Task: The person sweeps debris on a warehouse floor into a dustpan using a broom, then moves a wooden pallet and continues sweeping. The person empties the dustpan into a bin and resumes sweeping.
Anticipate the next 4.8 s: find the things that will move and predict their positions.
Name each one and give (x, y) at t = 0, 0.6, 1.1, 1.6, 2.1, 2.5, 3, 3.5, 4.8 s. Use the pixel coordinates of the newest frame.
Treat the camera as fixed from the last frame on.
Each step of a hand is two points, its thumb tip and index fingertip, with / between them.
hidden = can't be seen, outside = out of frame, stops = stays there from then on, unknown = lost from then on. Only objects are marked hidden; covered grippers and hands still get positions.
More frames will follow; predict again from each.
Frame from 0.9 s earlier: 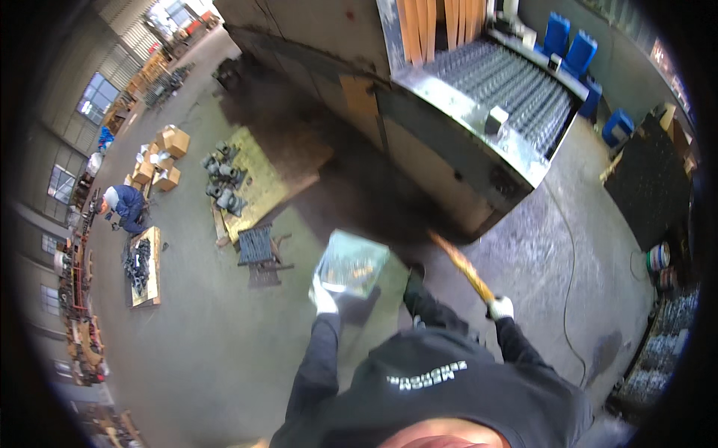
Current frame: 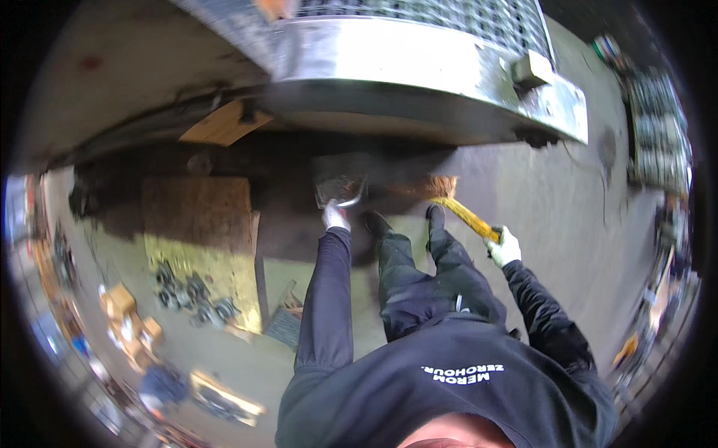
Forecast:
metal dustpan with red handle: (340, 183) (347, 170) (346, 176) (346, 176) (346, 176) (346, 176) hidden hidden hidden
straw broom with yellow handle: (453, 205) (413, 183) (406, 190) (409, 172) (409, 172) (409, 172) hidden hidden hidden
left hand: (332, 199)/(333, 200) (328, 204)/(323, 202) (349, 318)/(346, 315) (348, 315)/(333, 305) unknown
right hand: (487, 240)/(494, 230) (467, 180)/(475, 177) (456, 176)/(455, 174) (460, 187)/(465, 178) (483, 336)/(484, 336) (459, 368)/(456, 367) (527, 401)/(526, 398) (440, 401)/(437, 399) outside

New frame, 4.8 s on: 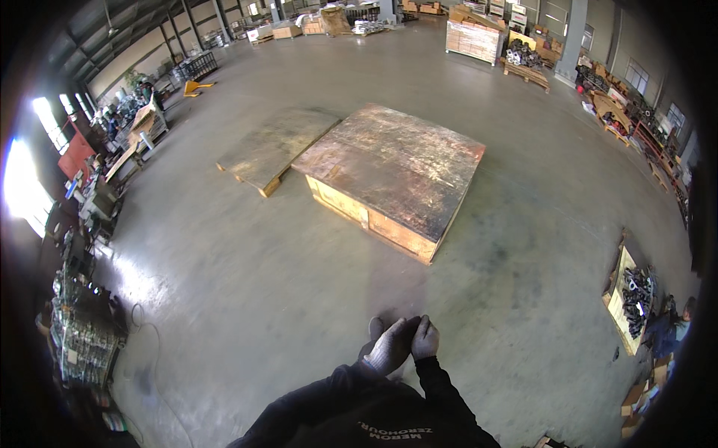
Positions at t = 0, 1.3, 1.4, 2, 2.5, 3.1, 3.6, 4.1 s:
left hand: (412, 327)/(425, 323) (384, 295)/(381, 295) (386, 284)/(383, 284) (419, 212)/(418, 215) (426, 194)/(424, 199) (422, 203)/(423, 206) (427, 202)/(429, 204) (430, 205)/(433, 203)
right hand: (425, 317)/(419, 321) (500, 268)/(503, 273) (500, 257)/(502, 261) (427, 213)/(426, 219) (436, 211)/(434, 218) (437, 208)/(436, 216) (438, 205)/(437, 212) (449, 209)/(448, 218)

